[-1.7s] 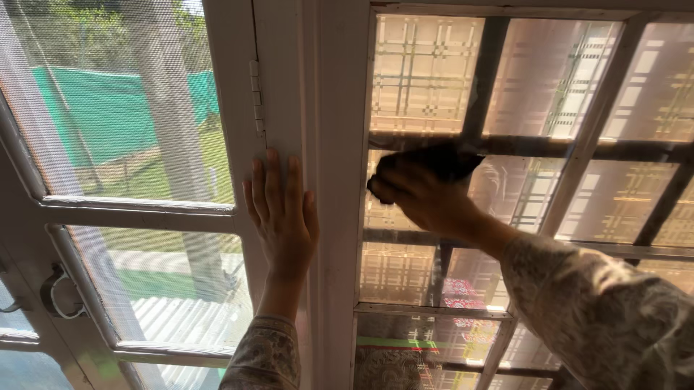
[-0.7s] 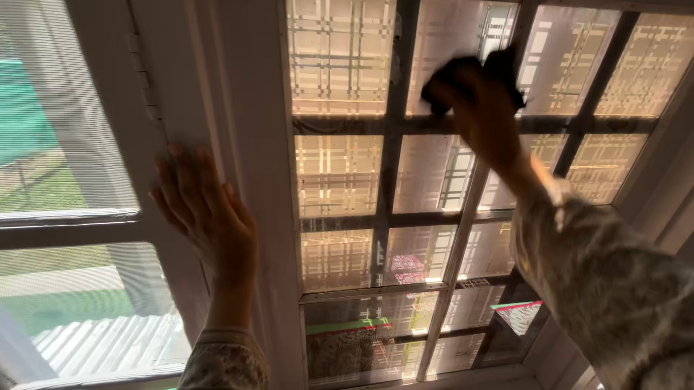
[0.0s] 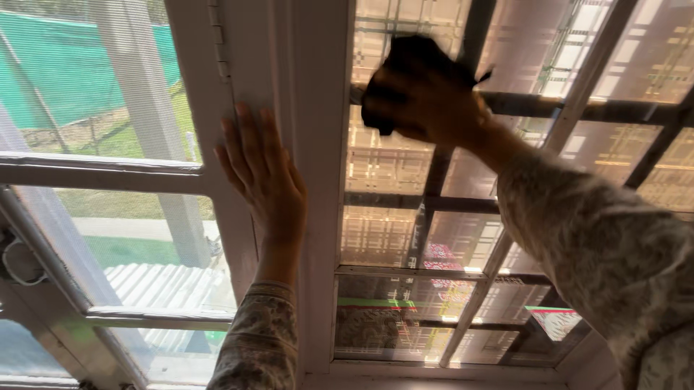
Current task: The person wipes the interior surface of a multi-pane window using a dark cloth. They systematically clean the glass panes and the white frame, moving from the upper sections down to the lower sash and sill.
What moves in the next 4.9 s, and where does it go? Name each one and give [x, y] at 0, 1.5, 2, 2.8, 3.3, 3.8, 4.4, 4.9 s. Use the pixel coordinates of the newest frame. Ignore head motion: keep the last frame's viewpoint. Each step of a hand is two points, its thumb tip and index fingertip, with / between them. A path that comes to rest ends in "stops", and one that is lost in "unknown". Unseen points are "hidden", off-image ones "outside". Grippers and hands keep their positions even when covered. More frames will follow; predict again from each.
black cleaning cloth: [418, 78] hidden [432, 221] [449, 237] [414, 127] [482, 190] [388, 257] [356, 307]
left hand: [285, 148]/[265, 112] [330, 282]/[331, 260] [391, 260]/[395, 241] [380, 290]/[381, 273] [324, 331]/[322, 312] [317, 337]/[315, 318] [354, 327]/[358, 308] [351, 295]/[341, 283]

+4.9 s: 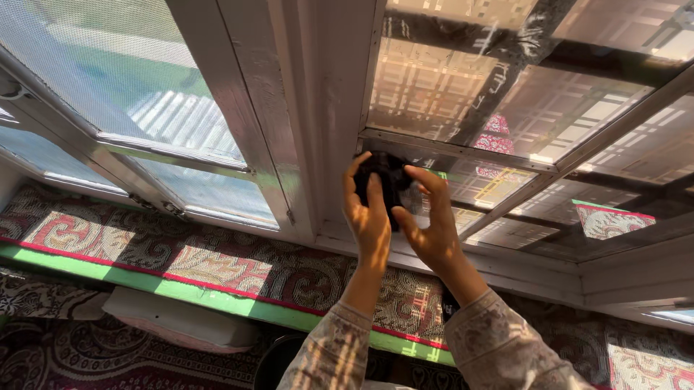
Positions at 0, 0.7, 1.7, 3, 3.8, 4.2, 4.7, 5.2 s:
black cleaning cloth: [381, 184] [458, 150] hidden hidden outside outside hidden hidden
left hand: [377, 169]/[370, 151] [481, 156]/[475, 141] unknown
right hand: [404, 209]/[419, 176] [535, 234]/[544, 215] outside unknown

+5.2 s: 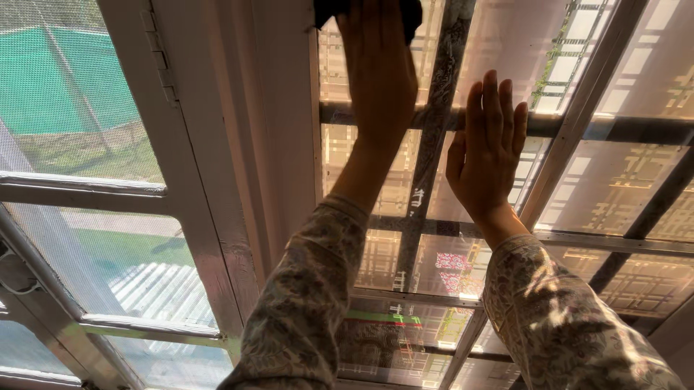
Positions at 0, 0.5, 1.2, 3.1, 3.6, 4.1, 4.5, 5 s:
black cleaning cloth: [369, 13] [475, 92] [530, 190] [451, 169] [426, 257] [430, 206] [386, 205] [534, 199]
left hand: [406, 46]/outside [454, 131]/[481, 99] [518, 218]/[537, 194] [444, 183]/[468, 164] [426, 271]/[437, 257] [447, 235]/[457, 206] [395, 228]/[395, 202] [511, 229]/[523, 209]
right hand: [466, 126]/[479, 84] [486, 153]/[480, 128] [553, 237]/[540, 226] [577, 259]/[557, 249] [539, 266]/[520, 259] [521, 267]/[503, 259] [520, 268]/[503, 259] [543, 257]/[537, 241]

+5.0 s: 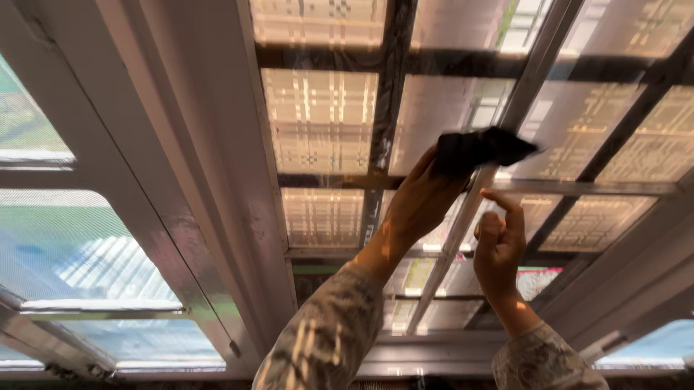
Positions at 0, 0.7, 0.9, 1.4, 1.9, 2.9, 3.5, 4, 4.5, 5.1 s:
black cleaning cloth: [480, 151] outside outside outside [236, 60] [269, 189] [357, 218] [475, 141] [276, 188] [296, 189]
left hand: [458, 185]/[469, 163] outside outside [442, 37]/outside [286, 72]/[260, 18] [310, 197]/[284, 170] [358, 229]/[360, 208] [472, 182]/[485, 159] [310, 216]/[294, 184] [337, 203]/[324, 177]
right hand: [489, 212]/[483, 195] [569, 194]/[550, 181] [577, 193]/[556, 182] [520, 192]/[498, 190] [469, 207]/[450, 205] [452, 241]/[435, 242] [499, 260]/[479, 258] [510, 257]/[487, 255] [496, 260]/[476, 260] [471, 267]/[456, 268]

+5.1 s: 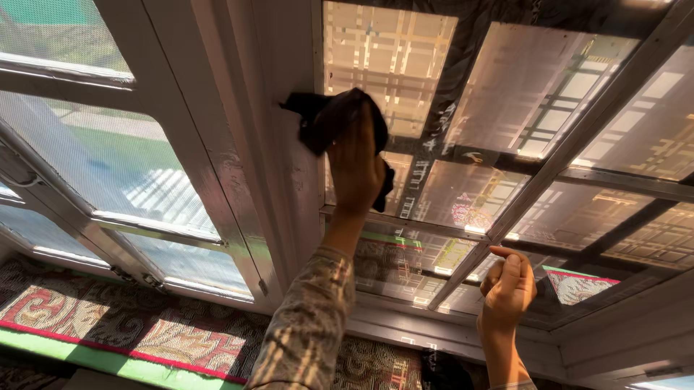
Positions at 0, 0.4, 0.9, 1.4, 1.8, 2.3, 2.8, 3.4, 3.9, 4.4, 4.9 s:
black cleaning cloth: [343, 125] [321, 203] [414, 271] [306, 120] [302, 121] [319, 164] [323, 210] [472, 241] outside [500, 27] outside
left hand: [383, 150]/[375, 118] [353, 219]/[339, 194] [399, 246]/[415, 237] [288, 256]/[293, 239] [250, 257]/[255, 243] [246, 258]/[250, 243] [263, 259]/[273, 248] [332, 250]/[344, 244] [243, 126]/[217, 87] [204, 57]/[167, 7] [216, 66]/[187, 19]
right hand: [514, 256]/[495, 253] [503, 263]/[485, 261] [411, 264]/[418, 233] [306, 129]/[305, 105] [307, 130]/[293, 113] [316, 166]/[304, 151] [320, 206]/[313, 194] [471, 230]/[470, 216] outside [454, 40]/[422, 22] outside

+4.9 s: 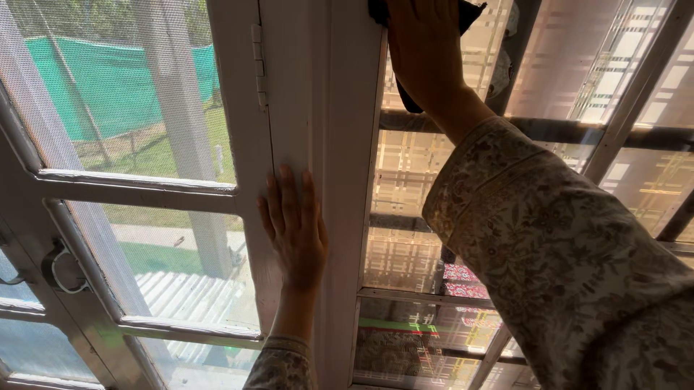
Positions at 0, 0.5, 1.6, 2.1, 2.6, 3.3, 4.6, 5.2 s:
black cleaning cloth: [421, 27] [437, 28] [471, 207] [496, 66] [579, 123] [415, 239] [422, 210] [400, 240]
left hand: [316, 204]/[305, 175] [315, 207]/[305, 178] [311, 209]/[303, 178] [313, 215]/[304, 184] [309, 214]/[301, 183] [310, 214]/[304, 185] [308, 220]/[301, 191] [313, 215]/[305, 186]
right hand: [396, 16]/outside [410, 21]/outside [448, 225]/[425, 210] [446, 87]/[444, 57] [535, 143]/[522, 119] [417, 246]/[390, 243] [417, 220]/[400, 215] [380, 262]/[367, 237]

